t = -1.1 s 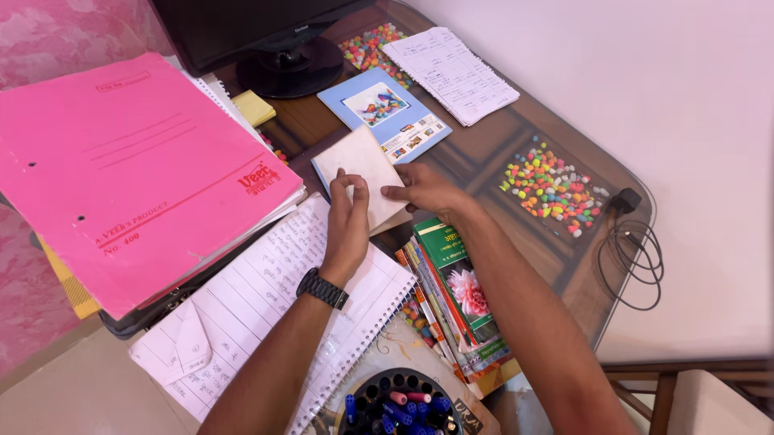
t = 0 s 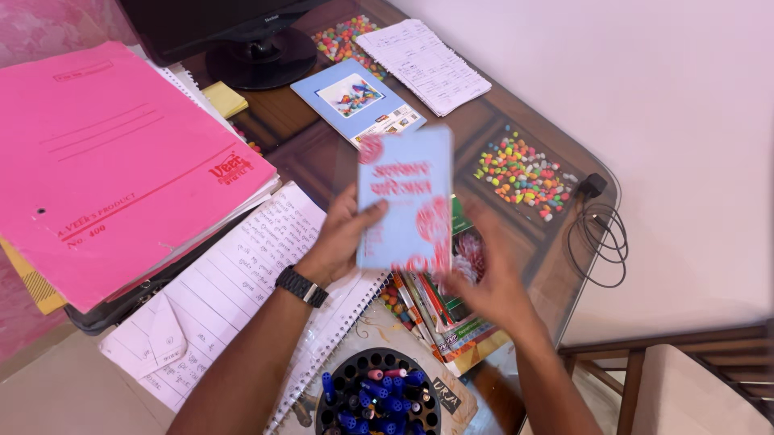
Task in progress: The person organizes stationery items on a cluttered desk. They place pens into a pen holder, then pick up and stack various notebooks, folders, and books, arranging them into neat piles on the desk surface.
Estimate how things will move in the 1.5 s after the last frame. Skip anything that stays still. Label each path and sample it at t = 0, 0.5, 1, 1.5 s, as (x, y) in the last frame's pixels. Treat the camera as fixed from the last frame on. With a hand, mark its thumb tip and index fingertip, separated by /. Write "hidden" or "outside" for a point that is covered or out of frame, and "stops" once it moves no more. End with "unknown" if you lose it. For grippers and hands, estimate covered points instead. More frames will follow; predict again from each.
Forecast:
light blue book with red Hindi title: (405, 202) (381, 179) (367, 180) (408, 229)
green book with pink flower cover: (464, 257) (457, 254) (459, 254) (482, 237)
left hand: (386, 203)/(390, 185) (363, 187)/(365, 170) (349, 182)/(350, 172) (395, 225)/(394, 201)
right hand: (445, 274)/(462, 217) (441, 314)/(452, 252) (499, 287)/(478, 202) (515, 278)/(504, 202)

